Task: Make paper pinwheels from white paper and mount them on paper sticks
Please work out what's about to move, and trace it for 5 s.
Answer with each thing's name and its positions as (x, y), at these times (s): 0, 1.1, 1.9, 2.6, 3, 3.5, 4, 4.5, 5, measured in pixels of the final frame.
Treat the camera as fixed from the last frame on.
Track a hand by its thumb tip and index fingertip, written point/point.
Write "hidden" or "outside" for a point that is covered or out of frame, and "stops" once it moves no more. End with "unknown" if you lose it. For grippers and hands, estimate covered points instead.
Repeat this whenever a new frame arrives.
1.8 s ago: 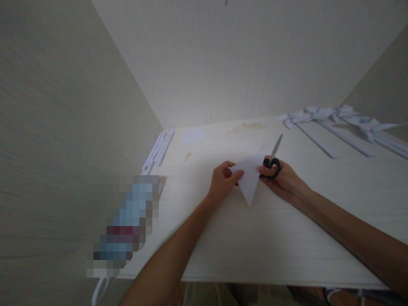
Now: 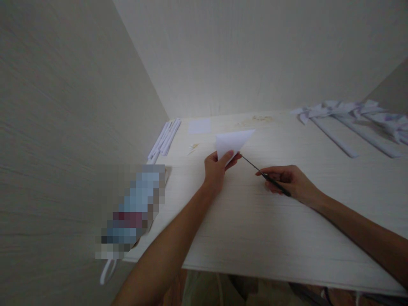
white paper square: (230, 144) (231, 144) (235, 142) (248, 147) (265, 163) (264, 164) (262, 166) (263, 171) (263, 172)
black-handled scissors: (263, 174) (263, 175) (282, 151) stops
left hand: (234, 151)/(234, 152) (234, 151)/(234, 151) (231, 148)/(236, 151) (243, 153)/(251, 157) (256, 169)/(265, 162) (255, 165)/(264, 170) (241, 154)/(235, 172) (245, 154)/(243, 169) (263, 173)/(257, 166)
right hand: (264, 185)/(255, 177) (262, 185)/(255, 178) (284, 160)/(282, 150) (281, 154)/(276, 150) (277, 156)/(266, 160) (275, 160)/(261, 159) (275, 175)/(257, 159) (269, 162)/(261, 162) (269, 160)/(262, 160)

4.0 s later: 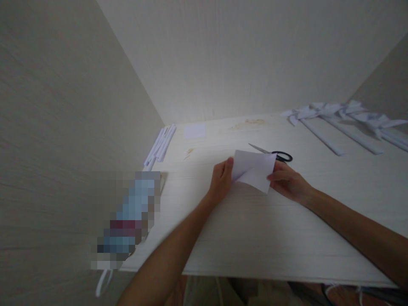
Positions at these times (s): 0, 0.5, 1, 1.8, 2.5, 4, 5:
white paper square: (254, 168) (255, 173) (256, 174) (253, 175) (253, 176) (259, 158) (237, 146)
left hand: (233, 158)/(229, 175) (237, 158)/(236, 172) (255, 175)/(250, 168) (255, 175)/(247, 165) (251, 169)/(246, 165) (247, 168)/(242, 163) (233, 155)/(231, 159)
right hand: (266, 177)/(250, 161) (260, 164)/(254, 164) (260, 162)/(254, 162) (259, 166)/(254, 167) (258, 167)/(252, 168) (271, 154)/(270, 160) (279, 155)/(284, 157)

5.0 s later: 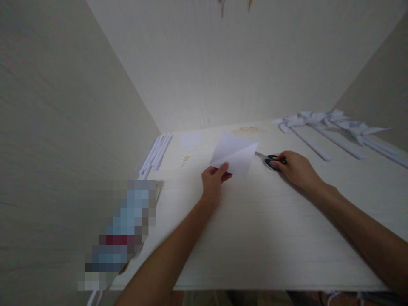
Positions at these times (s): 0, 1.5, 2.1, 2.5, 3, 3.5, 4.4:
white paper square: (233, 154) (222, 132) (232, 130) stops
black-handled scissors: (269, 159) (260, 170) (256, 175) stops
left hand: (228, 163)/(227, 167) (227, 143)/(226, 142) (236, 142)/(235, 142) (236, 141)/(235, 140) (237, 142)/(236, 139) stops
right hand: (273, 162)/(278, 163) (257, 176)/(258, 189) (253, 181)/(261, 194) (253, 181)/(260, 193) (253, 181)/(261, 193) (251, 182)/(262, 192) (252, 185)/(262, 190)

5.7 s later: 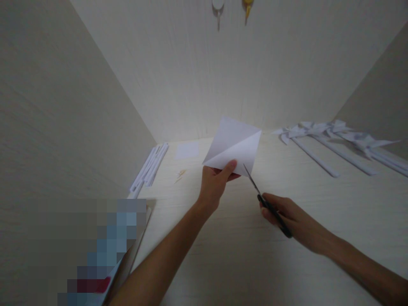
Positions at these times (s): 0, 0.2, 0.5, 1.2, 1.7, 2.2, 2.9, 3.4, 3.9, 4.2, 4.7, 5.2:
right hand: (256, 211)/(267, 218) (256, 211)/(266, 218) (256, 210)/(267, 218) (257, 210)/(267, 220) (257, 210)/(271, 220) (257, 210)/(272, 220) stops

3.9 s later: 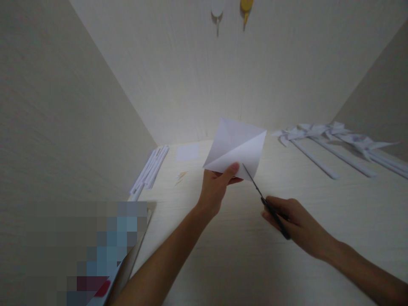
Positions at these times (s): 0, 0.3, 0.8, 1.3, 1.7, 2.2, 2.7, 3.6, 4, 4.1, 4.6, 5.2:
white paper square: (236, 149) (240, 151) (239, 150) (238, 151) (242, 152) (244, 153) (242, 153) (242, 153) (242, 153) (241, 153) (241, 154) (226, 160)
left hand: (240, 164)/(238, 157) (243, 166)/(240, 157) (242, 166)/(239, 157) (243, 167)/(238, 156) (245, 168)/(242, 160) (246, 169)/(244, 162) (246, 169)/(244, 162) (246, 169)/(242, 159) (246, 169)/(243, 160) (246, 169)/(243, 161) (239, 168)/(234, 158) (219, 164)/(215, 161)

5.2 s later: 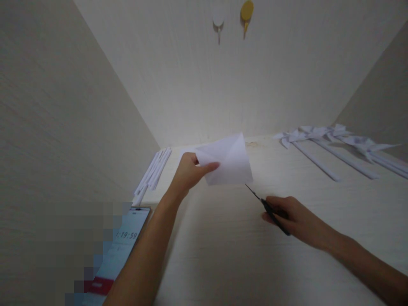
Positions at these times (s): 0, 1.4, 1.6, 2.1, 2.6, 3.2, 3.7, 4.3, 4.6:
white paper square: (227, 162) (224, 151) (221, 148) (225, 150) (229, 151) stops
left hand: (220, 165)/(217, 162) (232, 162)/(226, 156) (230, 160)/(222, 152) (232, 161)/(227, 155) (235, 162)/(230, 159) stops
right hand: (260, 214)/(275, 221) (261, 205)/(272, 218) (258, 212)/(271, 223) (257, 213)/(271, 223) (257, 213)/(270, 223) (257, 214)/(270, 222) stops

